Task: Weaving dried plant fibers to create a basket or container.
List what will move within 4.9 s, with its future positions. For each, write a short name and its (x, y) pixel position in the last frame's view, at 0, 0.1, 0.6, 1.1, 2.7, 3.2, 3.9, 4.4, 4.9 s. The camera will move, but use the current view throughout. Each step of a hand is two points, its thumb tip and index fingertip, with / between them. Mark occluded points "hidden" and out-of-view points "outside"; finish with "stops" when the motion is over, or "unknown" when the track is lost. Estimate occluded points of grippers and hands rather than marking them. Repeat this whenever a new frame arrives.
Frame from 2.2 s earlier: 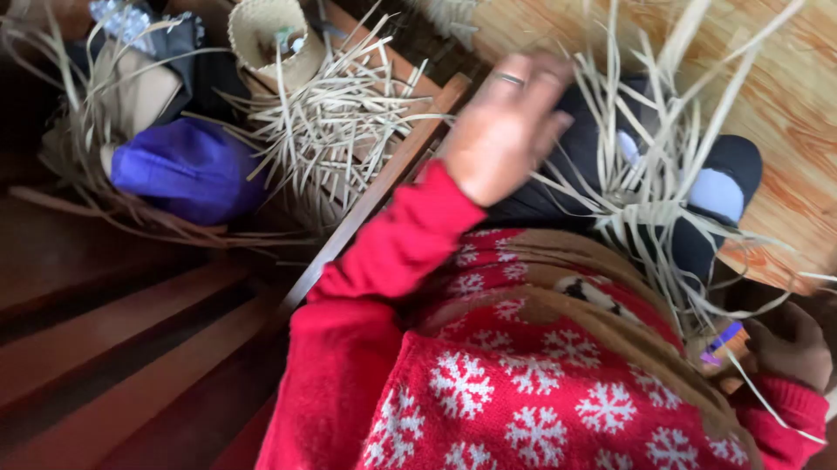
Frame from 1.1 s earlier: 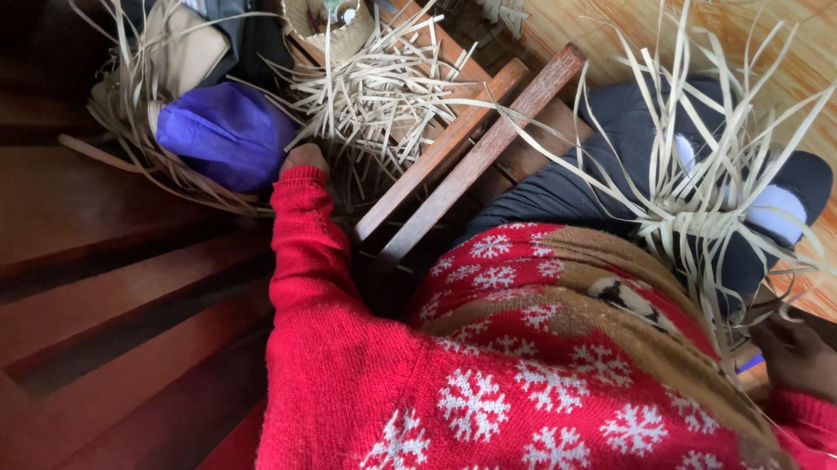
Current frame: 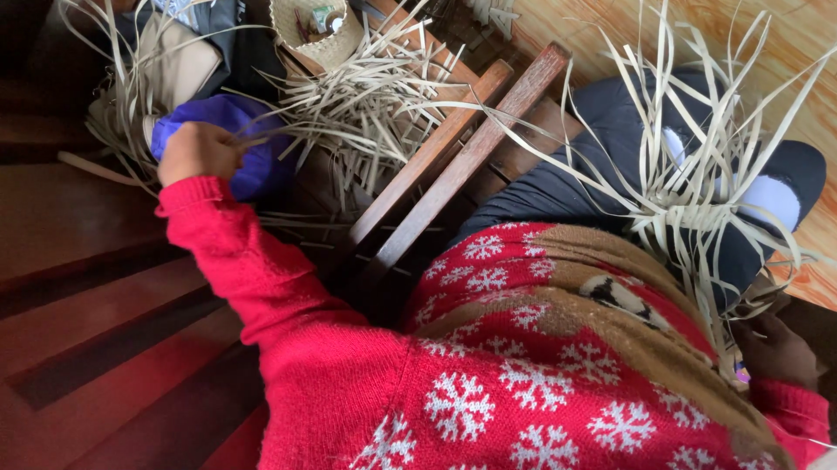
long dried fiber strips: (268, 134) (254, 124) (331, 70) (357, 89) outside (762, 221) outside (713, 234) (716, 269)
left hand: (238, 159)/(243, 155) (218, 157)/(223, 151) (309, 118)/(312, 121) (333, 129)/(328, 105) (393, 22)/(419, 23) (741, 273)/(725, 269) (697, 282)/(661, 276) (628, 253)/(608, 270) (690, 280)/(648, 299)

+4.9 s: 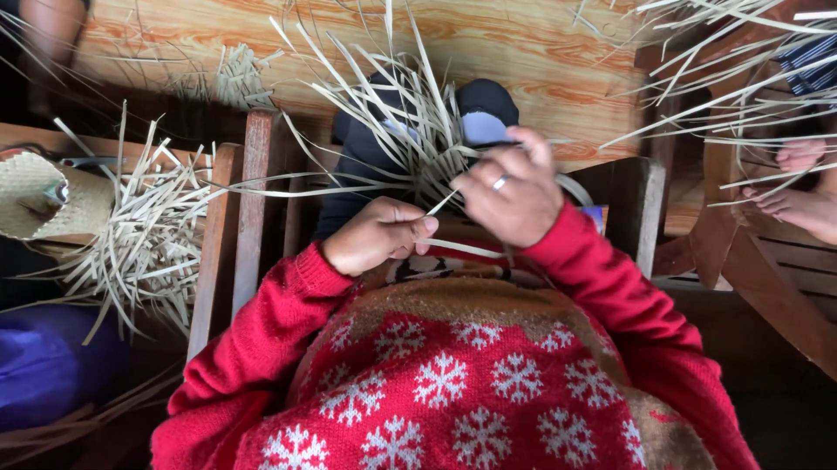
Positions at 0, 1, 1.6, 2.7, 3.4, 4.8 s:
long dried fiber strips: (442, 204) (461, 191) (502, 209) (463, 189) (470, 209) (454, 140)
left hand: (436, 221)/(425, 252) (451, 212)/(442, 243) (445, 198)/(447, 211) (465, 194)/(461, 192) (435, 198)/(428, 201) (450, 152)/(452, 145)
right hand: (465, 180)/(461, 178) (601, 99)/(598, 105) (530, 132)/(515, 134) (475, 200)/(470, 220) (485, 208)/(490, 220) (474, 144)/(465, 127)

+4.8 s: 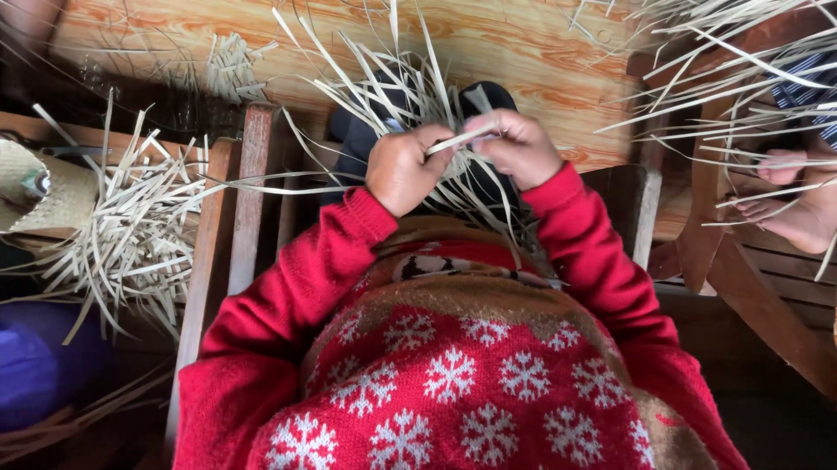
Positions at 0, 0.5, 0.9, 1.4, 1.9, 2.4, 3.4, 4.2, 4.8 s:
partly woven fiber basket: (454, 166) (443, 171) (442, 168) (445, 167) (451, 165) (447, 165) (439, 178) (436, 178) (439, 167)
long dried fiber strips: (458, 138) (463, 155) (441, 129) (321, 25) (466, 131) (460, 139) (426, 172) (416, 176) (468, 134)
left hand: (454, 151)/(456, 144) (432, 141)/(449, 138) (398, 107)/(415, 105) outside/(214, 0) (432, 139)/(432, 151) (416, 169)/(420, 171) (422, 168)/(427, 161) (417, 181)/(428, 171) (414, 170)/(420, 174)
right hand: (476, 144)/(468, 126) (446, 163)/(445, 156) (447, 156)/(449, 156) (450, 141)/(446, 145) (507, 121)/(498, 108) (461, 147)/(462, 136) (434, 167)/(432, 164) (430, 162)/(429, 158) (519, 99)/(511, 99)

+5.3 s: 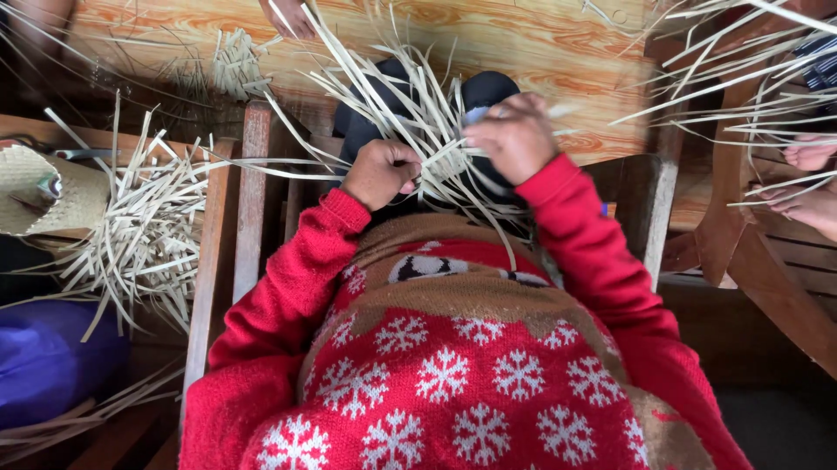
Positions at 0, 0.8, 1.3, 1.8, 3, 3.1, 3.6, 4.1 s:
left hand: (417, 167)/(424, 170) (424, 165)/(429, 166) (424, 169)/(430, 167) (419, 172)/(430, 167) (432, 146)/(435, 136) (432, 147)/(435, 134) (437, 149)/(438, 144) (437, 149)/(440, 149)
right hand: (469, 138)/(467, 133) (440, 151)/(442, 155) (463, 132)/(461, 129) (449, 146)/(445, 156) (444, 138)/(443, 140) (443, 137)/(444, 139) (431, 127)/(429, 131) (438, 113)/(428, 117)

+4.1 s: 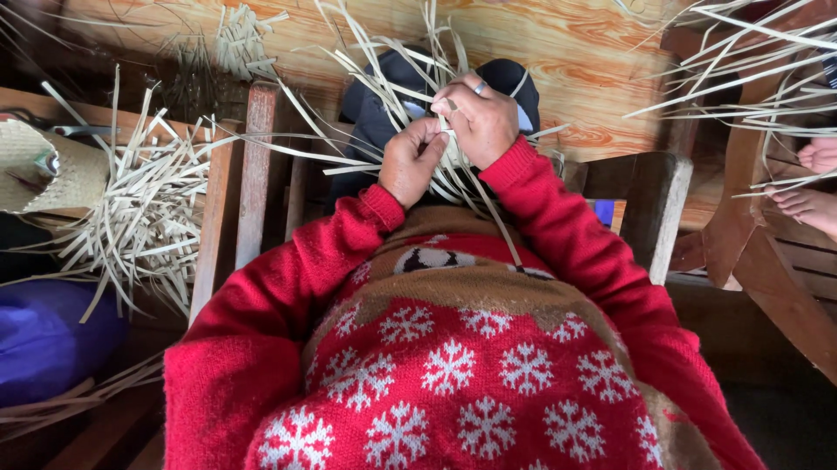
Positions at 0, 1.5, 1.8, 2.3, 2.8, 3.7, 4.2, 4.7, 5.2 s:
partly woven fiber basket: (450, 149) (453, 157) (454, 158) (461, 156) (462, 151) (459, 157) (460, 155) stops
left hand: (446, 137)/(450, 137) (448, 139)/(453, 135) (451, 141)/(454, 138) (459, 150)/(459, 143) (461, 149)/(458, 151) (454, 144)/(455, 140) (462, 145)/(455, 144) (458, 153)/(453, 150) (462, 147)/(465, 147)
right hand: (449, 99)/(439, 103) (459, 155)/(464, 145) (456, 155)/(466, 149) (466, 143)/(464, 143) (460, 142)/(465, 135) (461, 163)/(473, 155) (454, 162)/(463, 152) (475, 145)/(473, 128) (466, 143)/(473, 135)

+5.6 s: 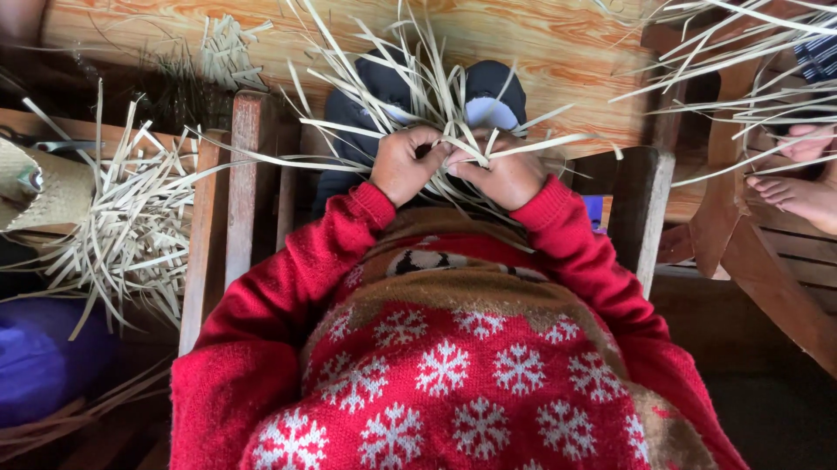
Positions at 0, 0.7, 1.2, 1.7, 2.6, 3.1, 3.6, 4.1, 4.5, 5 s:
partly woven fiber basket: (447, 154) (455, 154) (451, 158) (447, 156) (441, 164) (432, 162) (453, 140) (475, 148) stops
left hand: (449, 146)/(448, 149) (447, 152)/(448, 144) (438, 148)/(435, 151) (440, 151)/(436, 148) (446, 143)/(446, 148) (440, 142)/(434, 145) (436, 123)/(436, 125) (78, 228)/(76, 221) (117, 261)/(114, 253) (201, 303)/(191, 294)
right hand: (450, 165)/(451, 158) (455, 152)/(457, 144) (466, 151)/(476, 140) (457, 166)/(461, 158) (444, 167)/(458, 146) (432, 196)/(448, 189) (541, 218)/(532, 203) (565, 219)/(575, 222) (559, 212)/(557, 206) (571, 221)/(559, 200)

